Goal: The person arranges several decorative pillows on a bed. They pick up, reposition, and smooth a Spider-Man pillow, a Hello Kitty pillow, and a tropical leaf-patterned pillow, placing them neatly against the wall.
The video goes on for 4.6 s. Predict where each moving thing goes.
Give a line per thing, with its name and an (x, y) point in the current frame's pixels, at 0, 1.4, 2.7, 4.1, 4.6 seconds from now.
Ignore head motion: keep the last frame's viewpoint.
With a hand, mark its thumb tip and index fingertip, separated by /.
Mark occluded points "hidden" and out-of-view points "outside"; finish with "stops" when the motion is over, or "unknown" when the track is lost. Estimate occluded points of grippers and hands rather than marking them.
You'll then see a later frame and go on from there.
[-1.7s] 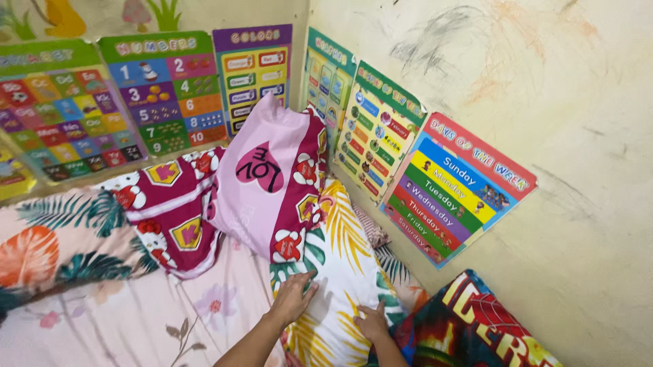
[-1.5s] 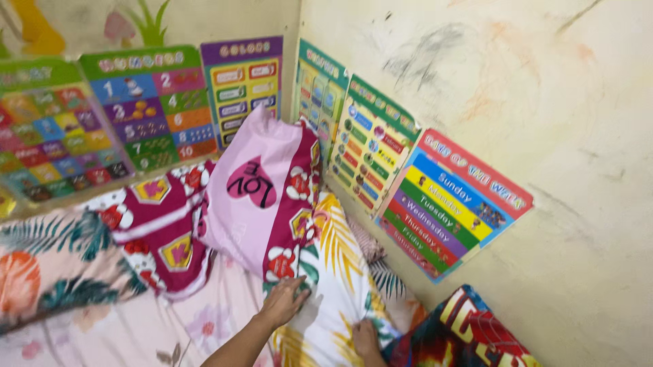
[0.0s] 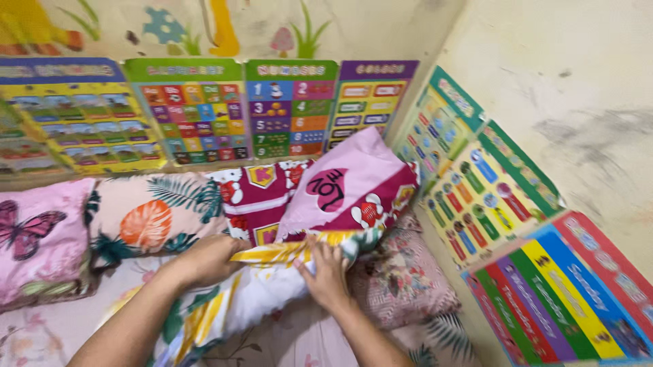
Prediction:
white pillow with yellow and green leaves: (245, 291) (307, 301) stops
pink LOVE heart pillow: (347, 194) (348, 213) (333, 284) (172, 246) (172, 246)
left hand: (240, 267)/(255, 255) (247, 297)/(248, 288) (297, 281)/(291, 270) (296, 263)/(290, 245) (367, 278)/(369, 259)
right hand: (296, 265)/(311, 239) (328, 247)/(339, 248) (357, 298)/(354, 295) (360, 297)/(359, 298) (436, 316)/(430, 322)

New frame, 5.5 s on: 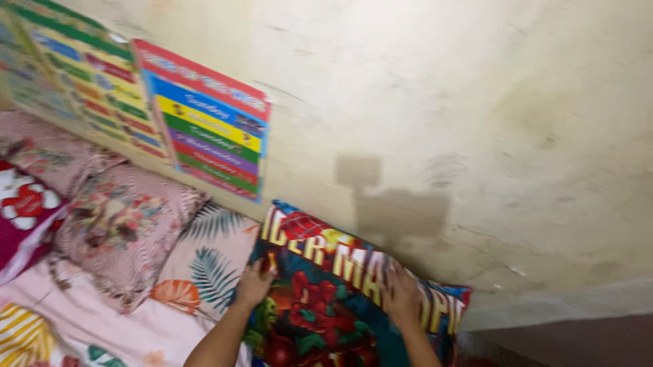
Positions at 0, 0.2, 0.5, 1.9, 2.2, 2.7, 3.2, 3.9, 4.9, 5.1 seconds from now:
Spider-Man pillow: (342, 301) (360, 308) (350, 321) outside outside (353, 356) (352, 351) outside (365, 355) (369, 357)
left hand: (277, 270)/(261, 256) (270, 273)/(245, 259) (260, 278)/(247, 282) (227, 250)/(226, 254) (271, 267)/(263, 277) (251, 264)/(250, 264) (251, 269)/(240, 265) (251, 267)/(253, 263) (388, 342)/(398, 310) (390, 336)/(390, 303)
right hand: (380, 284)/(389, 269) (424, 315)/(450, 298) (436, 339)/(454, 341) outside (436, 345)/(441, 347) (396, 336)/(418, 321) (383, 319)/(413, 310) (449, 342)/(444, 335) (458, 349)/(454, 348) (451, 333)/(451, 334)

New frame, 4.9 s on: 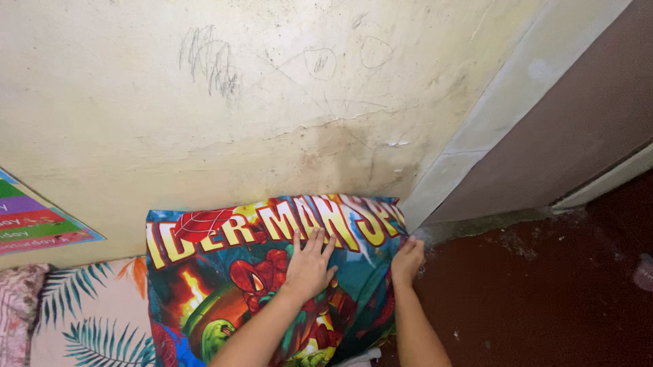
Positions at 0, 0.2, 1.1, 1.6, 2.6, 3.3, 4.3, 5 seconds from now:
Spider-Man pillow: (273, 283) (277, 283) (268, 279) (264, 283) (284, 284) (293, 287) (296, 279) (297, 274)
left hand: (337, 268)/(331, 233) (338, 262)/(323, 232) (313, 235)/(323, 208) (329, 247)/(325, 218) (175, 291)/(156, 288) (189, 289)/(177, 294) (174, 337)/(176, 342) (170, 306)/(147, 296)
right hand: (408, 237)/(406, 240) (397, 228)/(399, 230) (395, 254)/(398, 251) (406, 277)/(402, 282) (337, 263)/(350, 247) (323, 267)/(328, 248) (312, 336)/(328, 317) (326, 323)/(333, 300)

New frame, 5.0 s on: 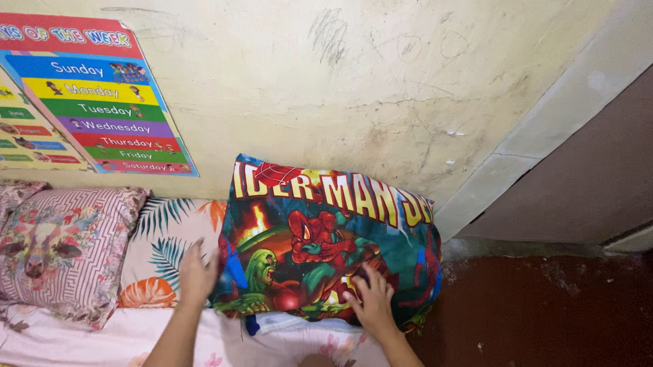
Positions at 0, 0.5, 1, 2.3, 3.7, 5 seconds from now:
Spider-Man pillow: (329, 247) (322, 251) (314, 257) (318, 255) (318, 255) (333, 233)
left hand: (219, 250)/(202, 239) (325, 236)/(315, 202) (301, 224)/(280, 198) (320, 224)/(306, 192) (339, 248)/(335, 218) (173, 301)/(156, 282)
right hand: (347, 294)/(356, 276) (434, 275)/(437, 284) (414, 248)/(420, 254) (354, 223)/(368, 206) (342, 248)/(354, 226) (183, 304)/(190, 280)

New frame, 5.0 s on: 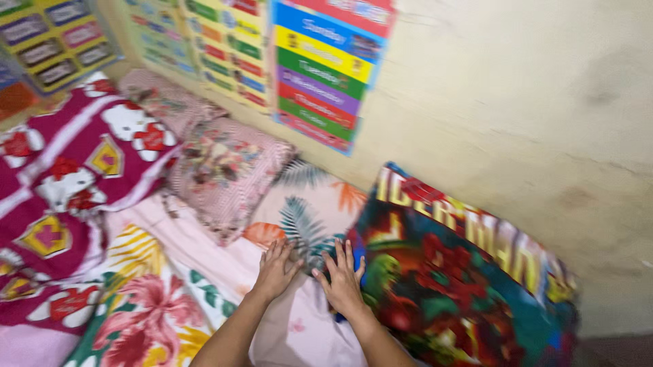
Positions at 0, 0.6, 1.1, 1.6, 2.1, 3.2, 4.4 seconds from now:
magenta Hello Kitty pillow: (82, 163) (82, 163) (82, 163) (82, 163) (82, 163) (36, 182) outside
left hand: (302, 264)/(294, 241) (228, 269)/(224, 250) (301, 236)/(301, 214) (293, 236)/(292, 214) (213, 214)/(208, 205) (63, 223)/(56, 211) (97, 188)/(95, 184)
right hand: (315, 273)/(324, 254) (302, 270)/(314, 245) (309, 222)/(323, 206) (298, 242)/(309, 222) (278, 196)/(291, 183) (134, 184)/(151, 179) (142, 176)/(149, 178)

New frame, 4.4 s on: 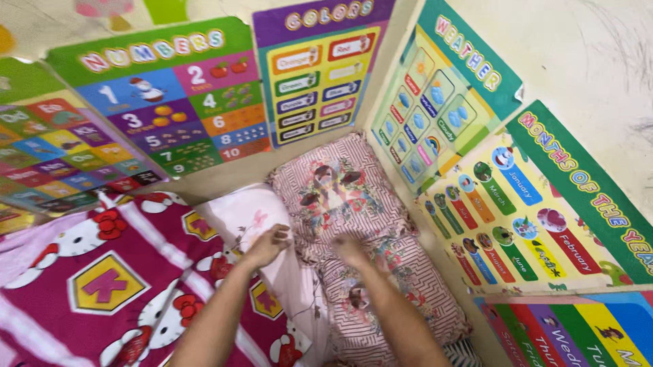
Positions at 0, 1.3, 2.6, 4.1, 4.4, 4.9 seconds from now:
pink striped cow cushion: (393, 296) (393, 296) (393, 296) (388, 309) (385, 299) (389, 295)
left hand: (291, 241)/(288, 229) (309, 215)/(284, 217) (311, 257)/(285, 249) (349, 308)/(322, 294) (349, 304)/(324, 293) (318, 262)/(293, 255)
right hand: (327, 241)/(328, 241) (361, 227)/(378, 213) (381, 243)/(394, 231) (427, 302)/(445, 287) (439, 293)/(454, 280) (405, 258)/(417, 244)

